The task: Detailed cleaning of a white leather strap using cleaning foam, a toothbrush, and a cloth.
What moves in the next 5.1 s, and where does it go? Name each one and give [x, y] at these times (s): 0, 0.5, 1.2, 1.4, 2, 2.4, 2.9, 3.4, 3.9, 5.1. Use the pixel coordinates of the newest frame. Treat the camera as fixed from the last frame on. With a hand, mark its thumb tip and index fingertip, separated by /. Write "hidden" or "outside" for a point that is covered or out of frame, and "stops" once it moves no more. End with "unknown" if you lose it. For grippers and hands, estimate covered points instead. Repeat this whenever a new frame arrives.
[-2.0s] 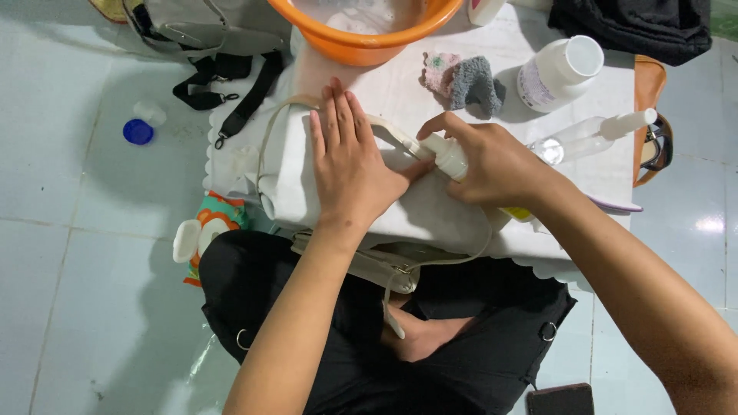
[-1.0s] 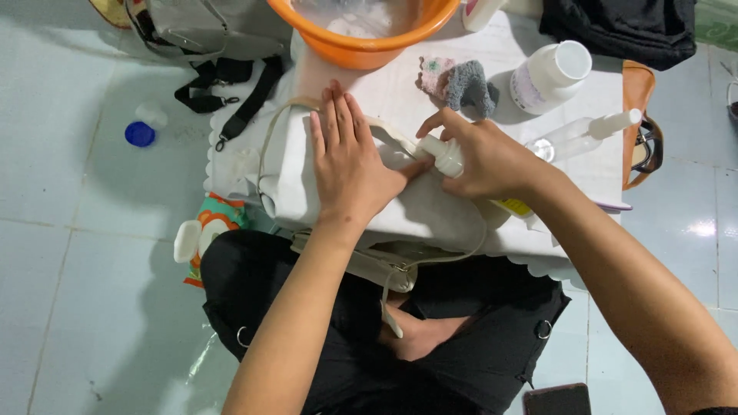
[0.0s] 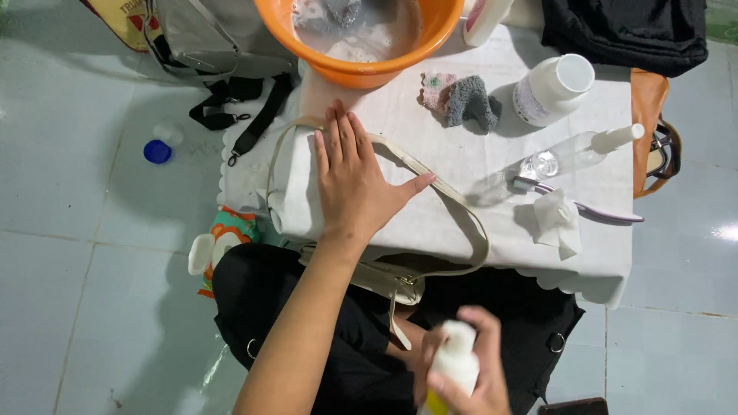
white foam pump bottle with yellow label: [450, 378] [538, 309] [485, 194] [483, 195] [484, 201] [480, 204] [475, 209] [479, 210] [484, 206] [484, 218]
left hand: [434, 178]/[349, 111] [434, 178]/[348, 112] [435, 179]/[348, 114] [434, 180]/[348, 113] [436, 182]/[348, 113] [436, 185]/[348, 114] [435, 184]/[348, 113] [438, 188]/[350, 114] [437, 193]/[354, 113] [440, 195]/[355, 114]
right hand: [434, 379]/[459, 318] [491, 325]/[525, 271] [460, 200]/[423, 147] [459, 201]/[423, 149] [455, 209]/[433, 165] [453, 208]/[434, 172] [453, 207]/[432, 169] [451, 204]/[434, 171] [454, 207]/[431, 156] [450, 213]/[443, 153]

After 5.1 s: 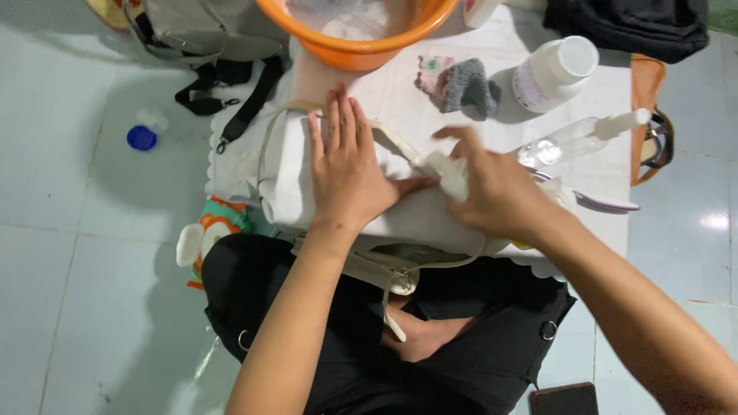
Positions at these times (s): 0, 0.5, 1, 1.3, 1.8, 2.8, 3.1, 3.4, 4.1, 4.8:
white foam pump bottle with yellow label: [484, 205] outside [673, 108] [665, 112] stops
purple and white toothbrush: [583, 199] [583, 199] [583, 199] [583, 199] [624, 201] [471, 200] [468, 200] [461, 195] [481, 190] [457, 179]
white leather bag strap: [405, 149] [426, 164] [424, 166] [423, 166] [423, 166] [417, 160] stops
left hand: [438, 181]/[350, 97] [438, 183]/[354, 97] [401, 152]/[363, 97] [373, 135]/[369, 103] [372, 135]/[370, 103] [376, 132]/[371, 103] stops
right hand: [449, 200]/[442, 137] outside [625, 119]/[678, 93] [600, 189]/[633, 150] [637, 215]/[636, 213] [494, 214]/[487, 205] [489, 213]/[482, 205] [482, 211]/[475, 203] [499, 208]/[492, 193] [470, 193]/[463, 180]

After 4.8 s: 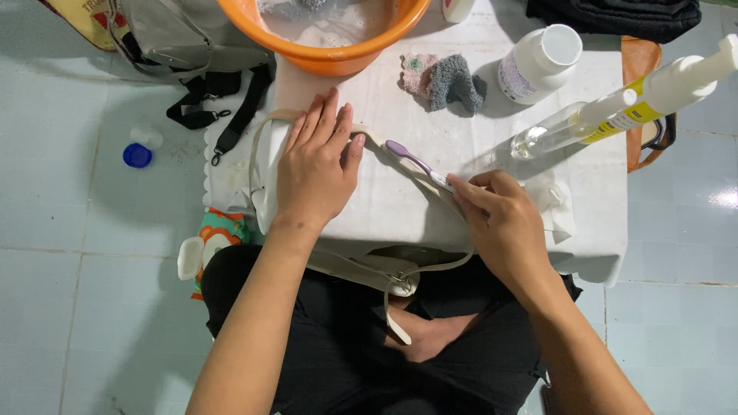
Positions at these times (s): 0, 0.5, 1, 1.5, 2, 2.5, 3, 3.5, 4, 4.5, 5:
purple and white toothbrush: [439, 180] [461, 199] [445, 186] [423, 169] [419, 164] [468, 202] [469, 202] [434, 173] [454, 187] [432, 169] [438, 174]
left hand: [363, 138]/[352, 109] [358, 135]/[354, 109] [359, 137]/[360, 119] [360, 138]/[360, 121] [361, 137]/[361, 122] [358, 135]/[360, 124] [360, 138]/[360, 122] [360, 137]/[359, 122] [359, 137]/[359, 121] [353, 138]/[359, 121] [336, 141]/[345, 111]
right hand: [458, 192]/[450, 179] [482, 211]/[472, 196] [464, 197]/[457, 185] [445, 182]/[435, 169] [441, 179]/[434, 170] [494, 217]/[477, 200] [494, 217]/[484, 205] [457, 184]/[448, 178] [482, 201]/[468, 191] [456, 182]/[446, 174] [461, 185]/[454, 179]

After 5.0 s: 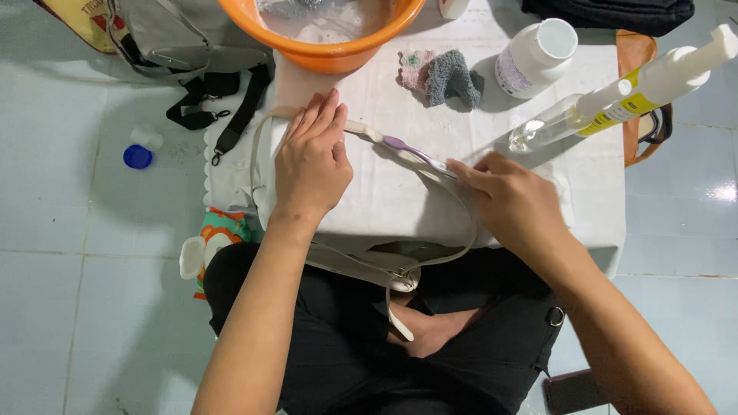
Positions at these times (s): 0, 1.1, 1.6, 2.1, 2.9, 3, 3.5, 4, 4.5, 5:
purple and white toothbrush: [438, 167] [454, 184] [490, 209] [494, 221] [457, 185] [432, 167] [460, 182] [447, 179] [407, 148] [422, 156]
right hand: [461, 178]/[454, 173] [491, 204]/[471, 186] [534, 234]/[503, 212] [532, 244]/[507, 221] [486, 204]/[469, 189] [459, 183]/[445, 174] [485, 195]/[472, 183] [475, 194]/[460, 183] [432, 155]/[422, 154] [448, 169]/[437, 164]

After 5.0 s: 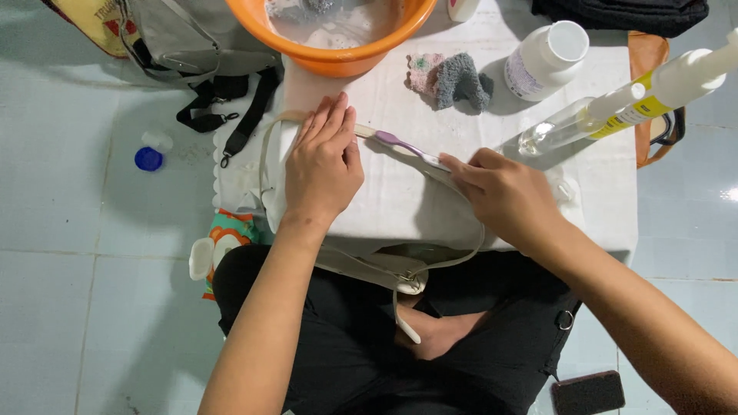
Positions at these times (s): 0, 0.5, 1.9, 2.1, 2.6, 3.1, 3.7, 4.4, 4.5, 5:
purple and white toothbrush: [431, 160] [495, 213] [490, 220] [514, 252] [537, 271] [652, 196] [582, 193] stops
gray and pink cloth: [450, 81] [450, 81] [450, 81] [450, 81] [450, 81] [450, 81] [450, 81] [379, 114] [356, 124] [355, 148]
white leather bag strap: [407, 152] [413, 159] [414, 163] [415, 166] [413, 165] [412, 164] [411, 165] [443, 203] [287, 119] [441, 235]
left hand: [351, 139]/[354, 111] [350, 139]/[355, 109] [352, 137]/[357, 111] [351, 138]/[357, 110] [349, 138]/[357, 111] [358, 136]/[355, 111] [358, 135]/[351, 113] [358, 134]/[354, 126] [353, 136]/[350, 126] [339, 131]/[343, 138]
right hand: [458, 173]/[447, 168] [532, 238]/[510, 216] [529, 243]/[507, 226] [549, 277]/[528, 256] [558, 301]/[550, 272] [666, 215]/[654, 206] [604, 169]/[590, 161] [383, 124]/[384, 102] [360, 144]/[359, 121] [375, 154]/[374, 144]

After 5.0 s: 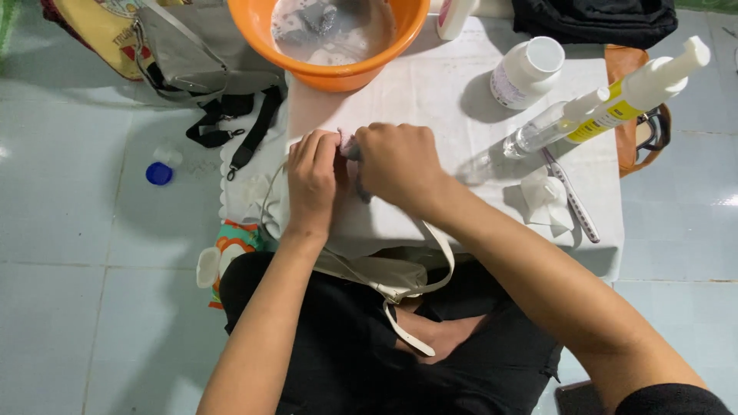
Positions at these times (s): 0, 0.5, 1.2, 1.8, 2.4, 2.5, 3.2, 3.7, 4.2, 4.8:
gray and pink cloth: [354, 156] [388, 179] [481, 243] [455, 214] [448, 241] [454, 245] [531, 265] [528, 225] [482, 185] [450, 188]
white leather bag strap: [436, 234] [374, 161] [401, 184] [433, 215] [437, 203] [444, 206] [656, 227] [453, 172] [383, 182] [343, 174]
left hand: [339, 139]/[342, 145] [370, 153]/[357, 162] [336, 133]/[323, 142] [442, 207]/[448, 167] [463, 180]/[402, 158] [469, 170]/[406, 163] outside/[674, 56] [376, 95]/[397, 37] [293, 169]/[308, 173] [399, 180]/[436, 152]
right hand: [372, 160]/[372, 151] [412, 187]/[418, 179] [486, 260]/[497, 253] [462, 212]/[475, 211] [450, 240]/[446, 244] [454, 241]/[447, 244] [524, 277]/[509, 254] [500, 226]/[492, 234] [491, 179]/[473, 184] [456, 189]/[442, 168]

